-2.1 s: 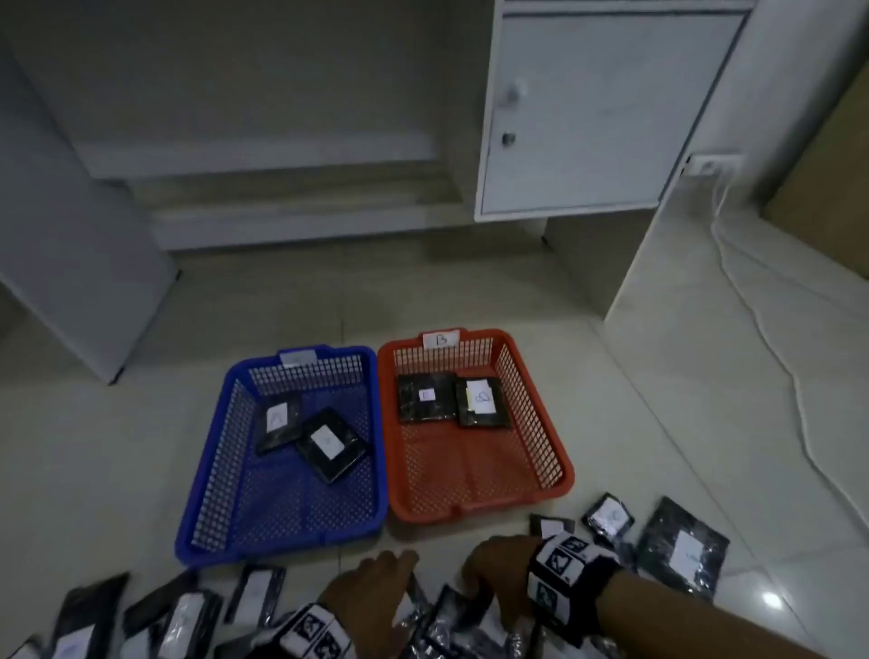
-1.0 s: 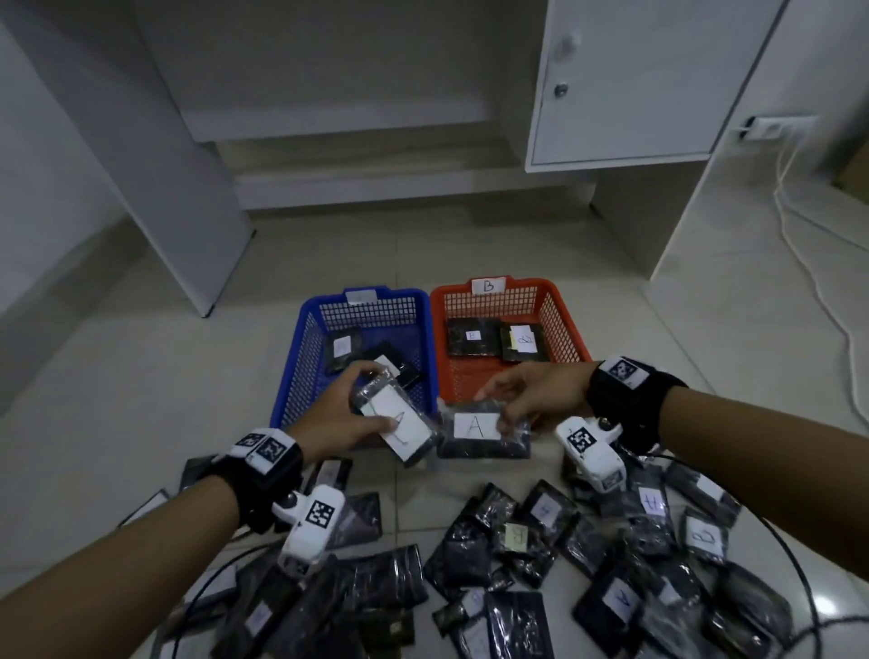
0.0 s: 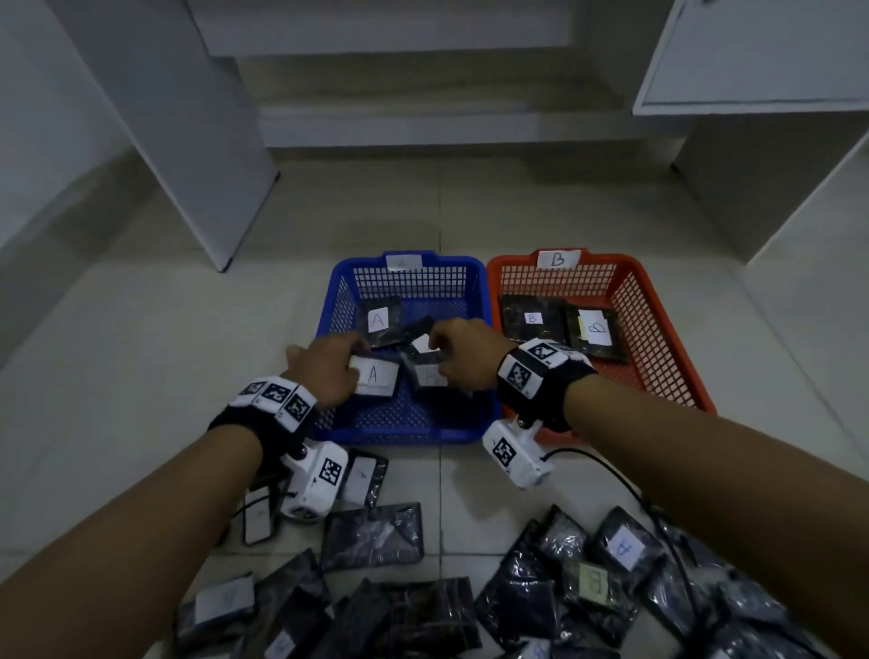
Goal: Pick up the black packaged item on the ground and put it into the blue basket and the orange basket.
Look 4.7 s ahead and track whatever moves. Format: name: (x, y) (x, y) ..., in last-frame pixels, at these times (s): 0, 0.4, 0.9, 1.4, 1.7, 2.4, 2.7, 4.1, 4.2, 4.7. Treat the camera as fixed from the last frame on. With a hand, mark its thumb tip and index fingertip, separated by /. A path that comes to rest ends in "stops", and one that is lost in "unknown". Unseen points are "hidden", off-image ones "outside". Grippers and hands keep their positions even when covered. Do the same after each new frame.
black packet with large A label: (373, 376) (373, 408) (374, 430) (374, 430) (374, 430) (374, 430) (374, 430) hidden hidden hidden
clear-edged black packet labelled A: (432, 374) (430, 406) stops
flat black packet labelled A: (372, 535) (372, 535) (372, 535) (372, 535) (403, 535) (398, 517) (394, 529) (387, 405) (388, 405) (373, 418)
small glossy black packet labelled A: (524, 606) (524, 606) (524, 606) (524, 606) (517, 596) (524, 592) (519, 536) (450, 411) stops
left hand: (350, 365)/(365, 347) (352, 386)/(360, 386) (390, 402)/(394, 403) (391, 435)/(387, 430) (399, 562)/(409, 522) (405, 529)/(404, 514) (381, 508)/(399, 492) (374, 390)/(388, 385) (371, 398)/(385, 393) (355, 433)/(366, 430)
right hand: (443, 363)/(434, 348) (438, 380)/(435, 376) (464, 387)/(451, 386) (449, 416)/(439, 408) (537, 595)/(497, 550) (526, 625)/(516, 599) (507, 537)/(514, 525) (447, 397)/(439, 388) (450, 398)/(437, 387) (427, 453)/(418, 449)

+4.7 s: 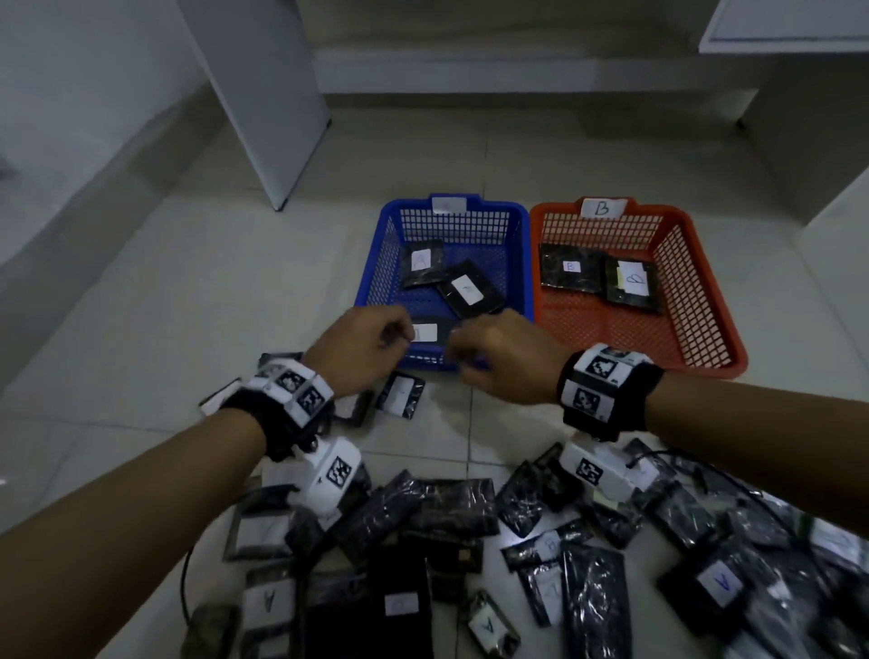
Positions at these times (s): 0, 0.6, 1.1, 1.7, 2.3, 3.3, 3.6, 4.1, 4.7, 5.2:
long black packet labelled B: (377, 514) (395, 485) (397, 439) (405, 431) (399, 350) (359, 325) (416, 324) (610, 302) (584, 354) (584, 356)
wide black packet labelled A: (455, 505) (451, 505) (463, 459) (491, 457) (522, 356) (429, 331) hidden hidden hidden hidden
left hand: (400, 342)/(410, 340) (401, 491)/(408, 467) (390, 446)/(392, 430) (381, 444)/(385, 428) (370, 357)/(380, 346) (331, 334)/(336, 317) (392, 326)/(395, 314) (464, 335)/(453, 327) (489, 357)/(470, 357) (474, 416)/(475, 408)
right hand: (464, 363)/(456, 361) (493, 511)/(493, 503) (503, 432)/(486, 428) (532, 457)/(519, 418) (539, 321)/(540, 305) (446, 309)/(422, 304) (445, 310)/(435, 299) (632, 298)/(629, 290) (607, 341)/(618, 352) (544, 450)/(526, 439)

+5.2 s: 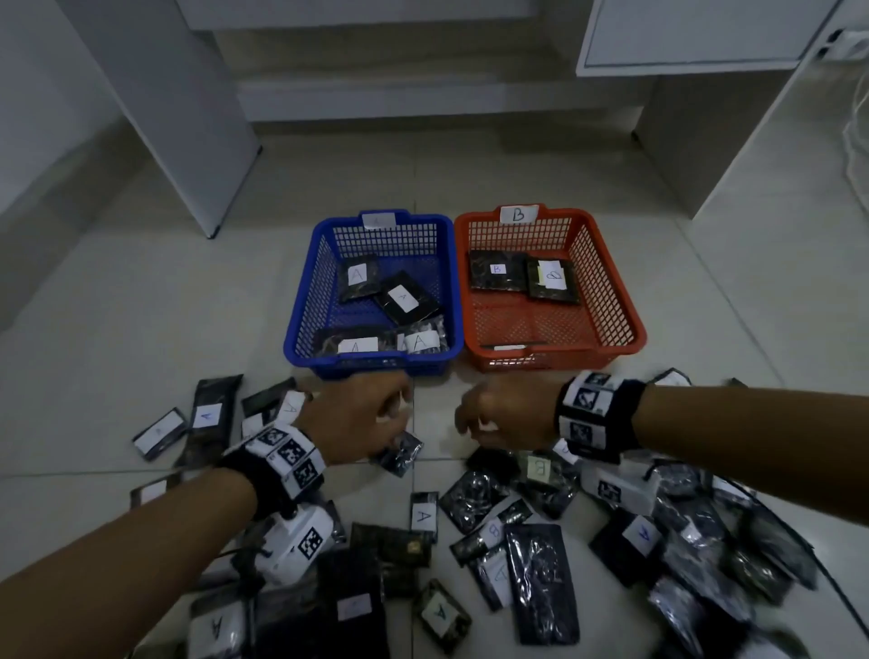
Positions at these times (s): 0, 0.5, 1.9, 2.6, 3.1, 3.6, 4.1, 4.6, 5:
small square black packet labelled A: (399, 454) (403, 444) (391, 402) (333, 313) (345, 298) (340, 309) (346, 315) stops
small square black packet labelled B: (471, 499) (472, 505) (468, 412) (433, 303) (464, 269) (496, 280) (506, 302) (497, 329) (497, 329)
left hand: (408, 410)/(408, 402) (399, 456)/(403, 437) (388, 420)/(378, 386) (314, 302)/(328, 293) (333, 278)/(341, 278) (333, 294)/(346, 296) (373, 288)/(379, 288) (480, 335)/(479, 313) (482, 415)/(492, 406)
right hand: (475, 433)/(460, 427) (484, 505)/(464, 481) (475, 430)/(446, 368) (441, 293)/(439, 284) (478, 260)/(475, 255) (507, 271)/(509, 252) (518, 292)/(514, 284) (532, 313)/(517, 305) (515, 337)/(510, 329)

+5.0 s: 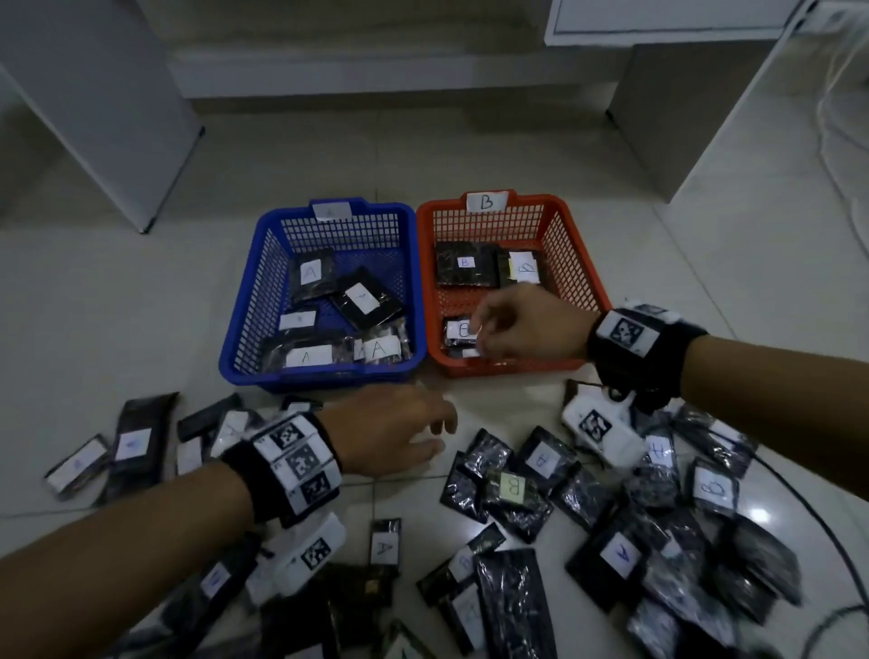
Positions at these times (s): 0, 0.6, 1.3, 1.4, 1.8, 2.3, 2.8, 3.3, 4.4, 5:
small black packet labelled A: (464, 486) (468, 494) (403, 460) (397, 451) (369, 440) (373, 425) (396, 386) (408, 386) (343, 331) (348, 352)
small shiny black packet labelled B: (486, 454) (481, 469) (462, 425) (448, 428) (420, 422) (436, 368) (536, 301) (549, 339) stops
left hand: (446, 439)/(458, 427) (478, 505)/(488, 437) (395, 466)/(401, 455) (411, 474)/(399, 450) (370, 462)/(370, 433) (369, 424)/(361, 385) (390, 375)/(389, 348) (399, 375)/(392, 359) (287, 375)/(285, 370) (289, 453)/(300, 426)
right hand: (481, 347)/(476, 338) (497, 473)/(486, 421) (480, 442)/(463, 428) (467, 446)/(455, 429) (428, 452)/(423, 409) (437, 400)/(418, 350) (534, 294)/(531, 279) (558, 307)/(559, 307) (355, 326)/(341, 308) (334, 440)/(332, 438)

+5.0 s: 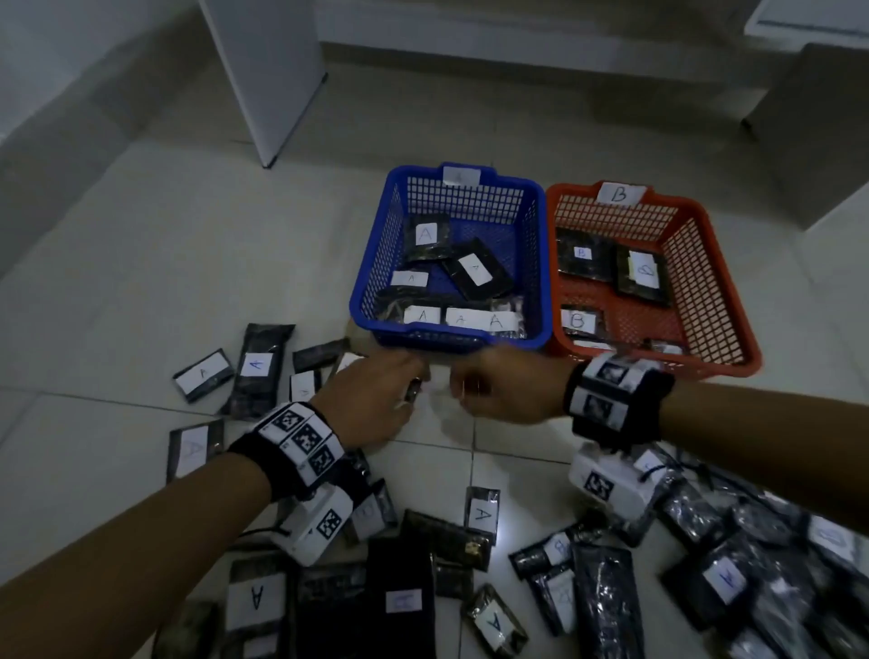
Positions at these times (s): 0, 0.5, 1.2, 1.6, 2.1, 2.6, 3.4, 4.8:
small rectangular black packet labelled A: (410, 390) (411, 411) (462, 403) (469, 371) (427, 300) (427, 306) (426, 316) (426, 316)
oblong dark packet labelled B: (447, 539) (446, 539) (514, 420) (530, 393) (576, 348) (639, 324) (645, 353) hidden
tiny black packet labelled A: (482, 514) (482, 514) (482, 514) (482, 514) (482, 514) (482, 514) (493, 516) (505, 367)
small packet with yellow B label: (611, 497) (611, 497) (611, 497) (611, 497) (611, 497) (611, 497) (610, 494) (590, 357)
left hand: (410, 404)/(420, 381) (420, 418)/(428, 361) (446, 390)/(448, 371) (447, 361)/(464, 331) (413, 289)/(421, 271) (492, 322)/(488, 321) (520, 527)/(523, 475) (500, 366)/(508, 344)
right hand: (462, 401)/(459, 399) (472, 550)/(466, 525) (541, 424)/(533, 402) (561, 387)/(549, 374) (606, 344)/(596, 328) (664, 319)/(665, 314) (618, 512)/(591, 470) (603, 342)/(595, 332)

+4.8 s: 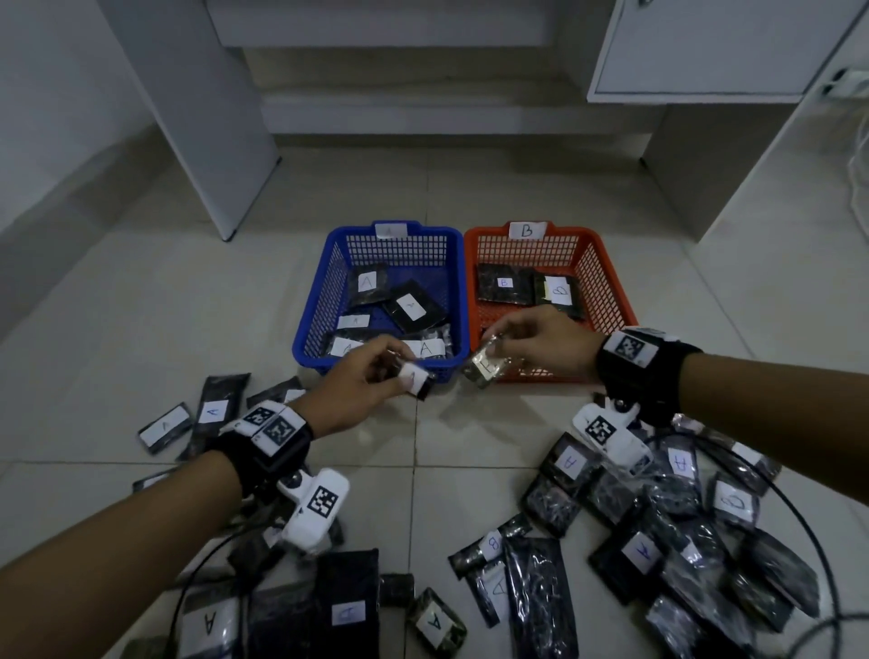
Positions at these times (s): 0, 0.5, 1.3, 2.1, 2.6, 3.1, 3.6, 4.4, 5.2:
tiny black packet labelled A: (414, 379) (351, 342) hidden (351, 351) (351, 351) (351, 351) (351, 351) hidden hidden
small packet with yellow B label: (486, 363) (533, 314) (502, 352) (502, 352) (502, 352) (502, 352) (502, 352) (502, 352) hidden
narrow black packet labelled B: (489, 545) (489, 545) (489, 545) (470, 537) (440, 457) (413, 430) (412, 423) (503, 307) (559, 327)
large long glossy black packet: (540, 598) (540, 598) (540, 598) (543, 603) (538, 589) (491, 447) (485, 416) (596, 317) (640, 319)
left hand: (408, 379)/(412, 359) (349, 332)/(344, 330) (388, 353)/(392, 347) (466, 548)/(472, 532) (436, 490)/(440, 410) (424, 453)/(415, 422) (414, 423)/(417, 413) (496, 305)/(484, 281) (552, 321)/(551, 315)
right hand: (491, 348)/(485, 341) (544, 307)/(547, 304) (511, 329)/(508, 327) (540, 593)/(499, 533) (538, 563)/(513, 541) (512, 435)/(508, 430) (507, 423)/(500, 398) (614, 313)/(614, 283) (666, 313)/(666, 288)

